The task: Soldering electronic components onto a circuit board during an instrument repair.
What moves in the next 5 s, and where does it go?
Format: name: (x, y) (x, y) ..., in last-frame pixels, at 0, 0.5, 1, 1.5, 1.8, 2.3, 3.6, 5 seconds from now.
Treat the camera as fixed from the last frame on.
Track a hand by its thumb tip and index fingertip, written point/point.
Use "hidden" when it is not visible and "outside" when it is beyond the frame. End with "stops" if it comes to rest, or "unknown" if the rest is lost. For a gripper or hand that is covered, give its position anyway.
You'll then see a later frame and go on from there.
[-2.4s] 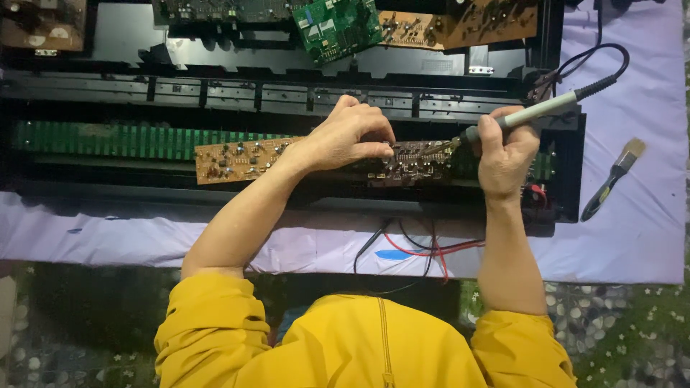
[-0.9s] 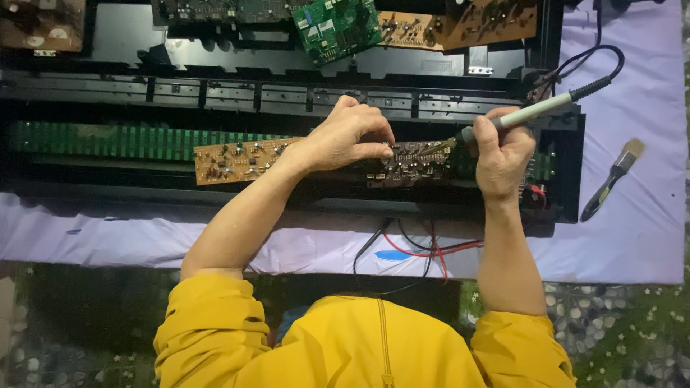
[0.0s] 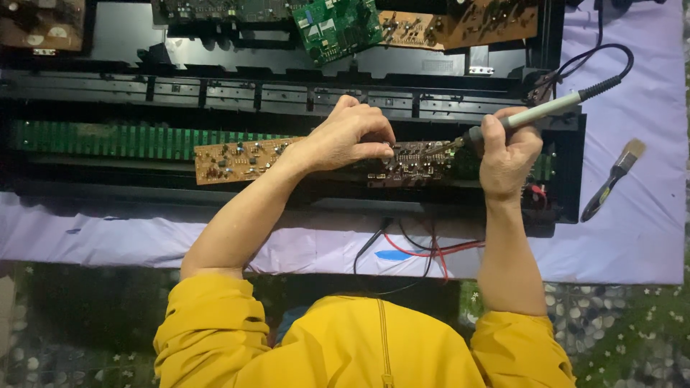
grey-handled soldering iron: (524, 116) (529, 117) (532, 117) (532, 117) (538, 118) (538, 119) (539, 118) (533, 115)
right hand: (490, 115)/(489, 125) (493, 116)/(493, 124) (492, 116)/(494, 124) (498, 115)/(497, 124) (503, 116)/(502, 124) (504, 116)/(502, 123) (504, 117)/(504, 124) (497, 113)/(497, 123)

